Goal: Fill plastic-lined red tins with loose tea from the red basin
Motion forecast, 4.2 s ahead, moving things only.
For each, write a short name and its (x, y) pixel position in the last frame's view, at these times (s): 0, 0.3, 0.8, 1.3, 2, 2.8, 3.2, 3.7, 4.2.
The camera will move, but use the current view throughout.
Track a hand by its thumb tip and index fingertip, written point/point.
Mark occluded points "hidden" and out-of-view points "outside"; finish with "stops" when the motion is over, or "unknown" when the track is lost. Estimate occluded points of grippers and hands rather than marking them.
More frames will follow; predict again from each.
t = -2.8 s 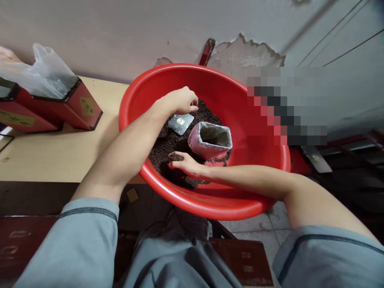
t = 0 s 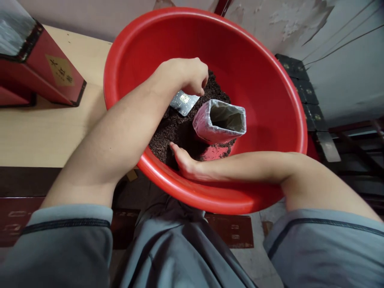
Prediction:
left hand: (199, 99)/(199, 92) (197, 98)/(200, 92) (192, 93)/(194, 84) (187, 90)/(188, 82) (186, 91)/(189, 85) (191, 92)/(192, 87) (192, 92)/(192, 86) (190, 91)/(192, 84) (185, 91)/(188, 79)

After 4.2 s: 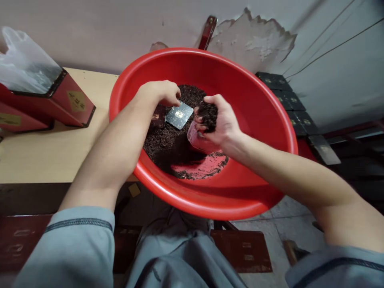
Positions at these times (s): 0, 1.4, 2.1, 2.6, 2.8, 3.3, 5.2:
left hand: (180, 109)/(182, 99) (182, 111)/(184, 101) (183, 106)/(185, 100) (184, 111)/(186, 101) (181, 110)/(184, 100) (177, 106)/(179, 98) (187, 118)/(188, 109)
right hand: (204, 95)/(197, 108) (187, 156)/(189, 158) (160, 137)/(160, 145) unknown

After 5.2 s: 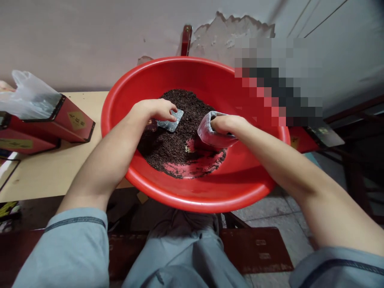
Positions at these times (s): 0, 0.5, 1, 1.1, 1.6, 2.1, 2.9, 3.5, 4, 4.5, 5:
left hand: (175, 122)/(177, 113) (174, 122)/(176, 114) (175, 123)/(176, 114) (175, 123)/(176, 114) (173, 121)/(175, 109) (169, 120)/(170, 110) (164, 119)/(164, 112) (164, 122)/(162, 115) (165, 121)/(165, 113) (168, 117)/(168, 109) (168, 121)/(167, 110)

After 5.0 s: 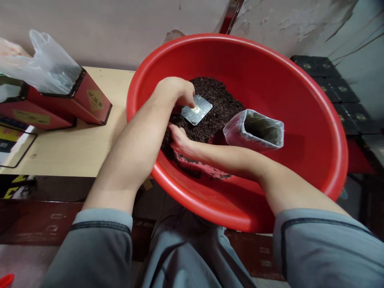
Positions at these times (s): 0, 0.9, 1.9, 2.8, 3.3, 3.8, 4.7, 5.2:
left hand: (195, 112)/(193, 99) (189, 112)/(186, 103) (192, 114)/(190, 105) (195, 112)/(192, 101) (192, 111)/(189, 103) (189, 108)/(187, 103) (215, 120)/(216, 113) (200, 134)/(192, 134)
right hand: (162, 121)/(162, 124) (257, 113)/(257, 109) (260, 120)/(252, 122) (178, 141)/(177, 145) (166, 135)/(157, 136) unknown

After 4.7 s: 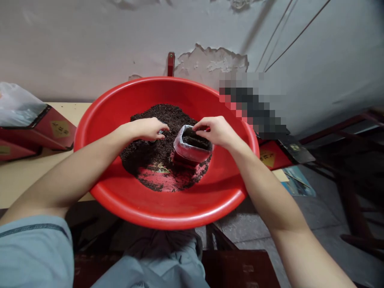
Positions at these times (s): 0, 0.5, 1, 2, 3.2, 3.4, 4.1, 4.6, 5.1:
left hand: (163, 137)/(168, 132) (154, 150)/(150, 151) unknown
right hand: (196, 135)/(189, 133) (195, 139)/(189, 137) (188, 152)/(190, 123) (194, 124)/(197, 114) (206, 118)/(206, 117) (207, 117)/(206, 115) (208, 120)/(206, 120) (204, 121)/(203, 119) (207, 125)/(205, 124)

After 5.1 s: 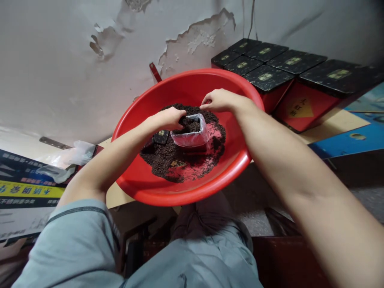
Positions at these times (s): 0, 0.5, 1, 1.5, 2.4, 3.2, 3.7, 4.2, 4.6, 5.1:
left hand: (180, 127)/(183, 119) (183, 129)/(191, 134) (192, 140)/(197, 128) (163, 172)/(163, 154) (155, 149)/(164, 148) (172, 147)/(173, 141) (169, 149)/(167, 145) unknown
right hand: (201, 109)/(201, 109) (200, 109)/(199, 108) (202, 110)/(200, 109) (200, 106)/(202, 105) (164, 174)/(171, 175) (182, 183)/(184, 163) (199, 168)/(197, 167) (181, 170)/(181, 174) (167, 156)/(168, 165) (168, 162)/(166, 172)

